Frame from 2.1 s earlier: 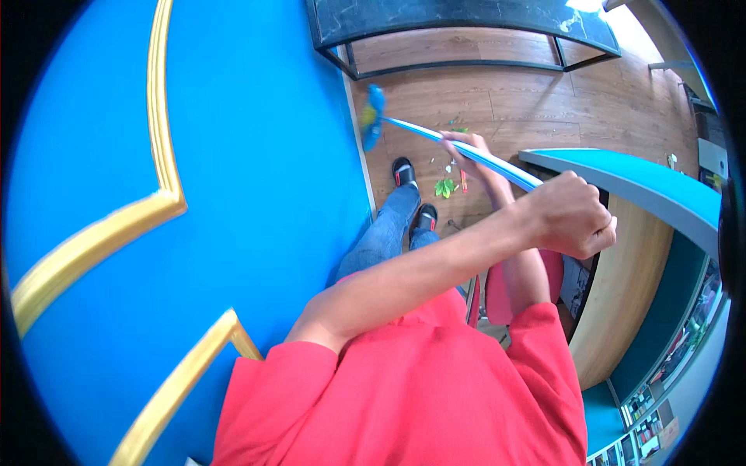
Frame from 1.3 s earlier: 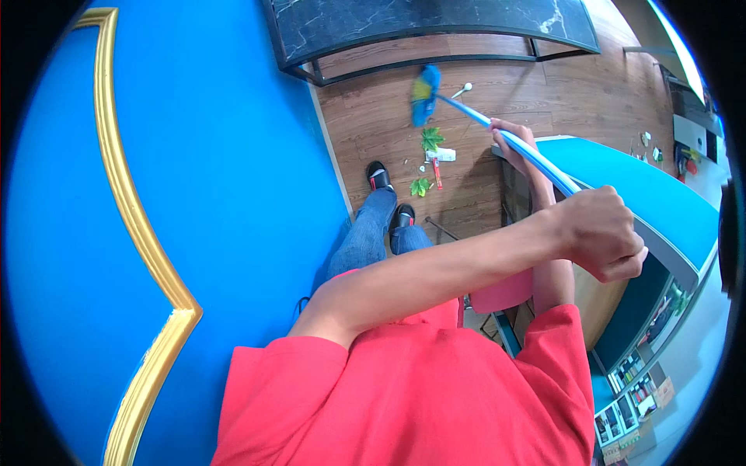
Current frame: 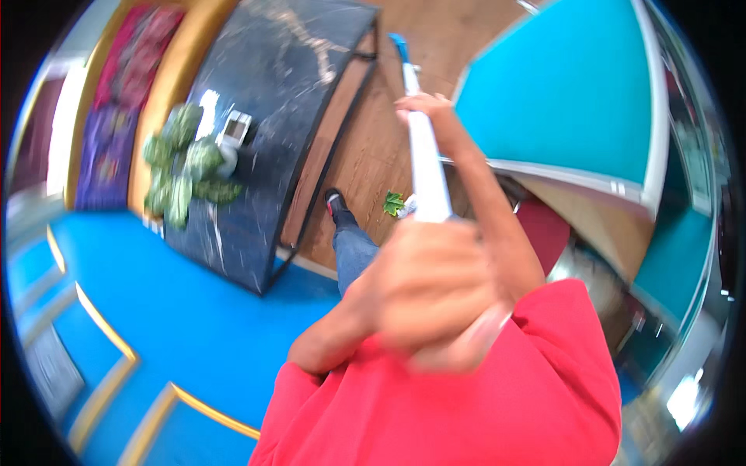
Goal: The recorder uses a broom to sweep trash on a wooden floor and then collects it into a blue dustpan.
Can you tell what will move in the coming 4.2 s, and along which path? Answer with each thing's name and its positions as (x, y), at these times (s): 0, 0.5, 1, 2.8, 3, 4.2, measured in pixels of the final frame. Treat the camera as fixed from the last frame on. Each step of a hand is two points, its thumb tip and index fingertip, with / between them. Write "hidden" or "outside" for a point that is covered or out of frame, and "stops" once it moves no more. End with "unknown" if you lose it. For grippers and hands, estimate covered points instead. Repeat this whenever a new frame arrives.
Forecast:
blue broom with long handle: (417, 116) (348, 242) (416, 228) (405, 274) (417, 312) (417, 308)
left hand: (482, 304)/(452, 299) (115, 404)/(120, 353) (351, 240)/(336, 252) (274, 321)/(248, 332) (317, 356)/(279, 354) (407, 339)/(378, 341)
right hand: (401, 117)/(402, 115) (324, 224)/(335, 238) (424, 221)/(426, 229) (369, 247)/(373, 252) (381, 286)/(386, 288) (405, 280)/(405, 284)

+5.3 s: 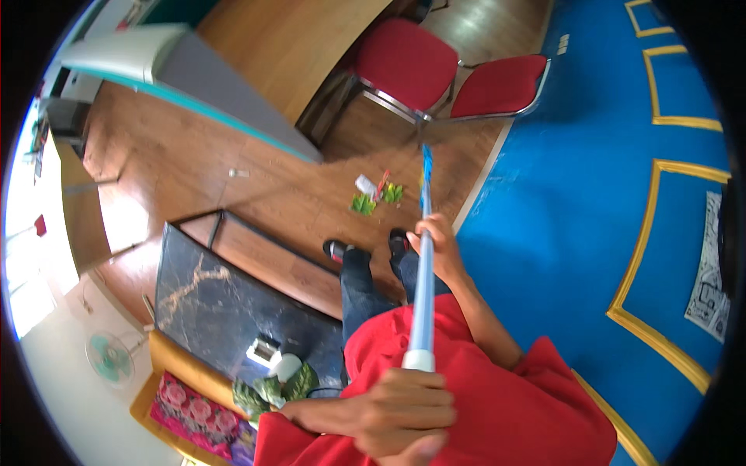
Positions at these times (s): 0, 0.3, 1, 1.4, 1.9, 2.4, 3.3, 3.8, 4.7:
blue broom with long handle: (427, 242) (506, 223) (526, 141) (505, 151) (478, 220) (486, 229) (448, 226) (445, 242) (468, 255)
red chair with chrome frame: (441, 82) (441, 82) (441, 82) (430, 55) (423, 49) (419, 55) (426, 52) (446, 83) (446, 83)
left hand: (437, 442)/(412, 443) (575, 344)/(555, 352) (528, 99)/(539, 71) (510, 58)/(523, 32) (494, 24)/(501, 2) (499, 20)/outside (535, 76)/(535, 59) (547, 163)/(554, 146) (538, 377)/(504, 368)
right hand: (413, 236)/(423, 232) (496, 220)/(494, 215) (524, 145)/(523, 144) (504, 158)/(507, 153) (484, 265)/(489, 254) (489, 275)/(493, 266) (451, 265)/(454, 253) (447, 269)/(451, 253) (455, 232)/(458, 228)

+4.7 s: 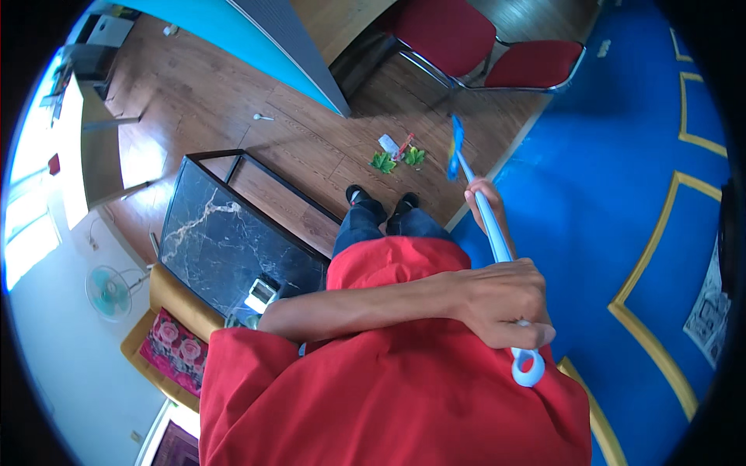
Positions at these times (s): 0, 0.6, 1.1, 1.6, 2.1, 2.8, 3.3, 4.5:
blue broom with long handle: (481, 204) (356, 182) (253, 196) (282, 190) (177, 145) (224, 201) (285, 199) (203, 154)
broad green leaf: (384, 162) (384, 162) (384, 162) (384, 162) (384, 162) (384, 162) (384, 162) (215, 138)
green and yellow leaf: (414, 156) (414, 156) (414, 156) (414, 156) (171, 131) (240, 116) stops
small white packet: (388, 144) (388, 144) (388, 144) (388, 144) (165, 133) (213, 105) stops
left hand: (541, 330)/(506, 317) (265, 226)/(281, 253) (138, 303)/(163, 319) (190, 233)/(203, 244) (124, 229)/(138, 242) (77, 257)/(108, 280) (222, 147)/(231, 151) (211, 135)/(207, 153)
right hand: (471, 189)/(475, 185) (366, 181)/(369, 182) (286, 201)/(294, 201) (313, 193)/(321, 199) (197, 137)/(212, 141) (284, 229)/(288, 222) (325, 193)/(327, 195) (230, 129)/(227, 132)

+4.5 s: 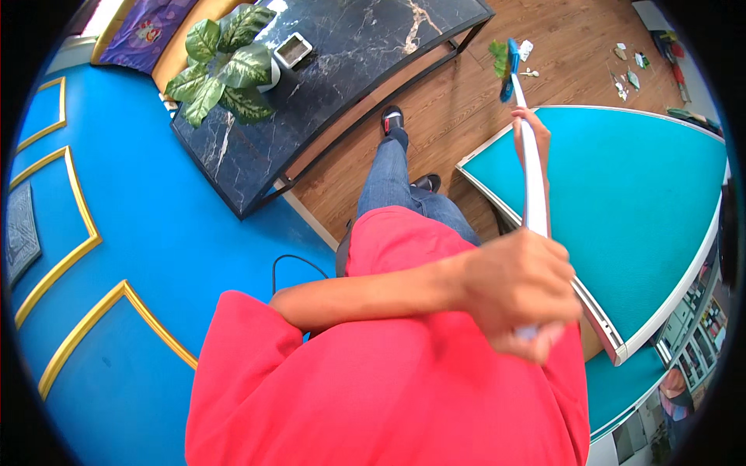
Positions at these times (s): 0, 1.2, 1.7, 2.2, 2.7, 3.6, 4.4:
blue broom with long handle: (526, 128) (518, 147) (434, 207) (411, 155) (441, 148) (534, 123) (605, 83)
left hand: (544, 328)/(538, 315) (556, 290)/(550, 279) (587, 281)/(571, 275) (522, 133)/(509, 141) (595, 186)/(576, 185) (539, 367)/(531, 344) (654, 227)/(648, 199)
right hand: (517, 117)/(515, 113) (503, 125)/(501, 122) (410, 206)/(406, 205) (389, 166)/(386, 167) (431, 153)/(428, 152) (527, 126)/(525, 121) (562, 84)/(562, 91)

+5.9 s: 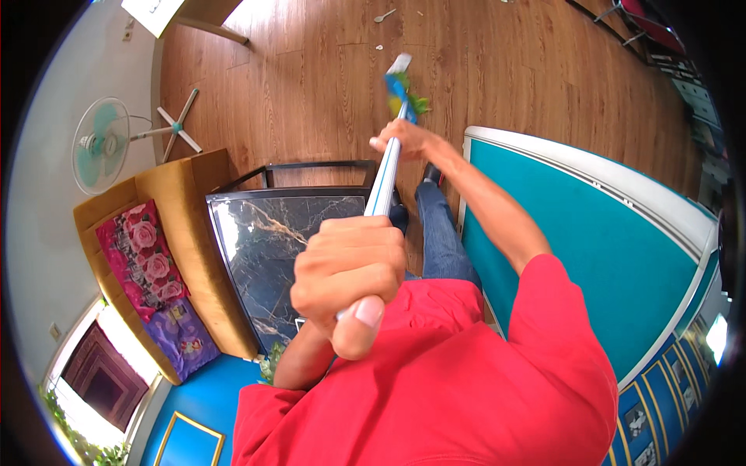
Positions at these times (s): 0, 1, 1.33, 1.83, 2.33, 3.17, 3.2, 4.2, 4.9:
blue broom with long handle: (394, 146) (440, 4) (383, 14) (182, 13) (144, 75) (121, 152) (119, 154) (176, 217) (228, 273)
broad green leaf: (417, 105) (454, 68) stops
small white packet: (400, 63) (428, 14) (428, 14) (428, 14) hidden hidden hidden hidden hidden
right hand: (378, 150)/(385, 149) (396, 66)/(417, 69) (369, 50)/(388, 54) (259, 23)/(250, 14) (181, 68)/(189, 74) (146, 137)/(147, 136) (146, 139)/(147, 138) (170, 176)/(175, 172) (219, 254)/(220, 262)

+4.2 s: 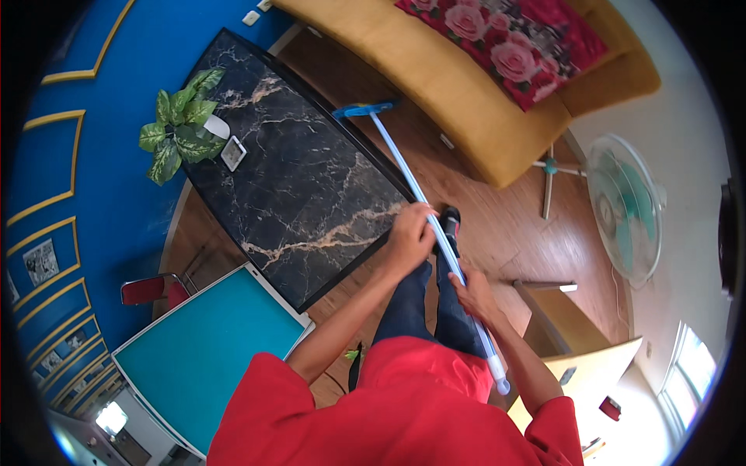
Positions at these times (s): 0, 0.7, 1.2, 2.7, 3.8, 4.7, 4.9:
blue broom with long handle: (429, 216) (365, 84) (406, 115) (465, 329) (340, 213) (372, 297) (351, 242)
left hand: (431, 232)/(433, 219) (408, 200)/(388, 172) (409, 199)/(388, 171) (364, 293)/(363, 275) (334, 278)/(336, 260) stops
right hand: (452, 276)/(453, 270) (390, 100)/(385, 86) (443, 148)/(442, 135) (460, 393)/(466, 386) (337, 215)/(335, 212) (379, 331)/(385, 316) (352, 258)/(353, 248)

